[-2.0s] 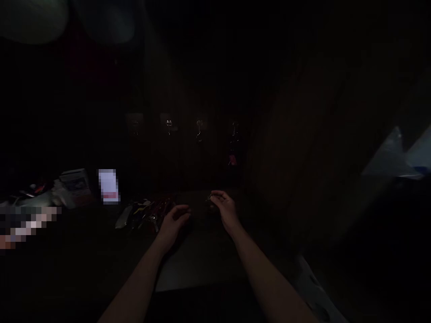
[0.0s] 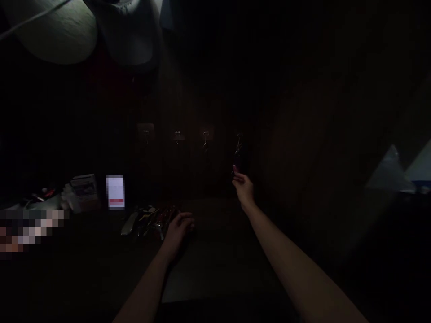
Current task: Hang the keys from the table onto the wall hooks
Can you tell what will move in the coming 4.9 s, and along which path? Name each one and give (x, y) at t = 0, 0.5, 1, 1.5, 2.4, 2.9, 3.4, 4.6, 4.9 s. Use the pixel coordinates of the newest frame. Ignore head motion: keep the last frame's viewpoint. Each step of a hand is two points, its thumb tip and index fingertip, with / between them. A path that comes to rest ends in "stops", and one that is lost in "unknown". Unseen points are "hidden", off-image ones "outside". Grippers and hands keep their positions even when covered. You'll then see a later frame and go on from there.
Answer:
brown leather strap keychain: hidden (170, 217) (172, 219) (183, 228) (183, 228) (193, 224) (193, 228) (192, 235) (192, 235)
left hand: (192, 218)/(191, 215) (176, 213)/(175, 211) (169, 218)/(171, 212) (181, 242)/(189, 247) (167, 232)/(173, 226) (197, 234)/(199, 227) (187, 223)/(189, 228) (178, 221)/(179, 213) (167, 215)/(166, 209)
right hand: (233, 180)/(235, 175) (209, 222)/(206, 216) (207, 224)/(203, 220) (205, 225)/(200, 221) (201, 218)/(198, 220) (199, 222)/(195, 223) (201, 219)/(198, 222) (206, 215)/(203, 219) (208, 214)/(205, 219)

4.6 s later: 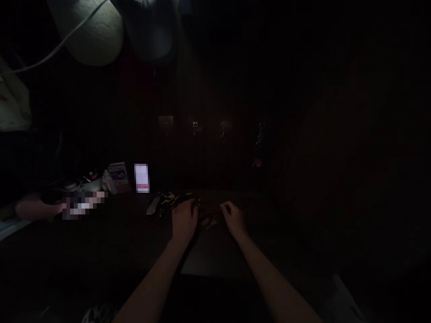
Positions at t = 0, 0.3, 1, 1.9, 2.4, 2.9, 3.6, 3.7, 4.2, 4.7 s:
key with dark fob: hidden (181, 199) (198, 204) (204, 200) (196, 151) (197, 139) (197, 136) (197, 142) stops
left hand: (195, 207)/(196, 200) (185, 201)/(184, 197) (199, 193)/(199, 196) (201, 187)/(199, 187) (194, 146)/(191, 143) (194, 135)/(193, 136) (196, 142)/(194, 143) (197, 143)/(195, 144) (198, 172)/(197, 170) (209, 205)/(211, 203)
right hand: (222, 204)/(219, 208) (224, 203)/(221, 208) (223, 204)/(221, 207) (214, 211)/(212, 214) (216, 210)/(215, 212) (216, 209)/(215, 212) (216, 209)/(215, 212) (216, 209)/(215, 212) (219, 205)/(216, 210) (223, 206)/(219, 203)

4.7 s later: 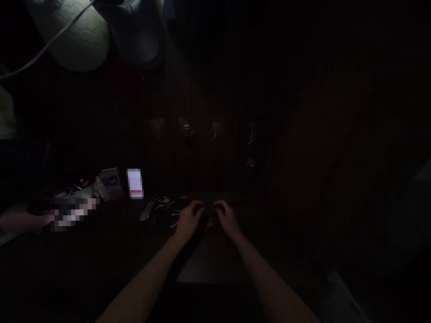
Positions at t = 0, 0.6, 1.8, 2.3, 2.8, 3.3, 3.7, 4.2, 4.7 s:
keys with red tag: (182, 217) (188, 216) (198, 209) (199, 209) (203, 207) (196, 208) (189, 199) (181, 159) (187, 138)
left hand: (202, 208)/(205, 206) (216, 225)/(215, 218) (200, 203)/(201, 205) (192, 201)/(193, 198) (193, 208)/(195, 209) (188, 201)/(188, 206) (187, 190)/(186, 190) (182, 158)/(179, 152) (187, 135)/(188, 130)
right hand: (217, 209)/(213, 206) (216, 207)/(215, 205) (205, 217)/(204, 222) (208, 213)/(208, 220) (214, 208)/(214, 215) (211, 209)/(212, 217) stops

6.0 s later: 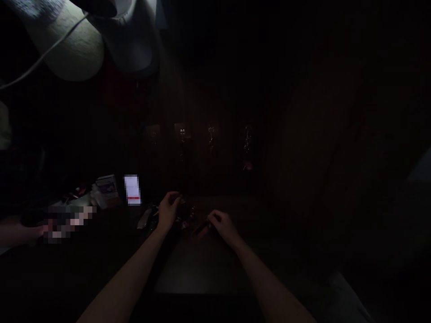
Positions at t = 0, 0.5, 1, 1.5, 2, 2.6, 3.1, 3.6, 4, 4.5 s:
key with reddish-brown strap: hidden (185, 219) (185, 220) (183, 216) (184, 214) (192, 213) (193, 213) (190, 212) (187, 206) (182, 175)
left hand: (181, 197)/(180, 194) (181, 214)/(183, 210) (188, 222)/(189, 218) (183, 213)/(184, 214) (179, 206)/(181, 209) (183, 206)/(187, 209) (185, 209)/(184, 209) (180, 206)/(182, 206) (184, 201)/(183, 201) (183, 170)/(183, 171)

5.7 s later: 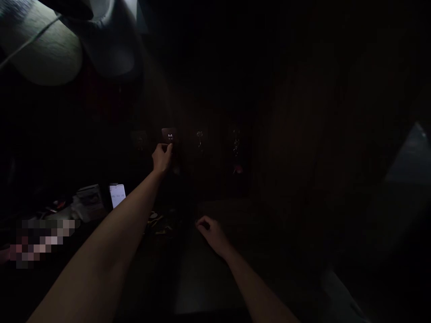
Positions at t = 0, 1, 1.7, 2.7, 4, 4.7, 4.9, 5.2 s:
brass key on beaded cord: hidden (201, 222) (201, 223) (204, 221) (216, 218) (203, 200) (188, 186) (176, 168)
left hand: (171, 144)/(170, 146) (176, 219)/(178, 217) (183, 228)/(183, 220) (184, 222)/(187, 220) (182, 229)/(184, 213) (172, 211)/(175, 218) (170, 210)/(173, 212) (167, 209)/(172, 211)
right hand: (199, 225)/(196, 227) (206, 219)/(204, 216) (204, 219)/(202, 219) (205, 216)/(205, 211) (218, 207)/(219, 206) (203, 193)/(205, 190) (186, 180)/(188, 177) (174, 162)/(175, 160)

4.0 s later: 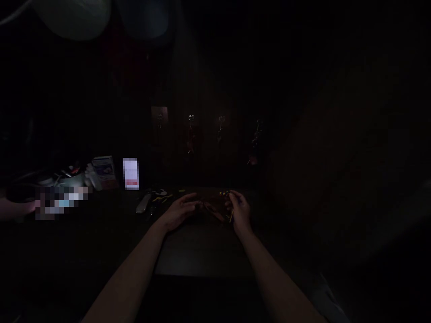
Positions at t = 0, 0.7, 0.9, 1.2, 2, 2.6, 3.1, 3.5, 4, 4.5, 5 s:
brass key on beaded cord: (228, 203) (220, 184) (207, 168) (197, 149) (203, 140) (196, 155) stops
left hand: (196, 208)/(196, 195) (186, 191)/(187, 198) (183, 189)/(185, 192) (180, 188)/(184, 191) (178, 186)/(184, 191) (180, 186)/(186, 192) (195, 198)/(195, 203) (200, 212)/(204, 213) (182, 206)/(186, 196) (173, 208)/(178, 201) (178, 198)/(179, 193)
right hand: (231, 193)/(230, 192) (221, 178)/(221, 175) (205, 163)/(206, 161) (195, 143)/(195, 141) (206, 134)/(206, 132) (201, 168)/(202, 164) (218, 200)/(214, 197) (215, 212)/(213, 209) stops

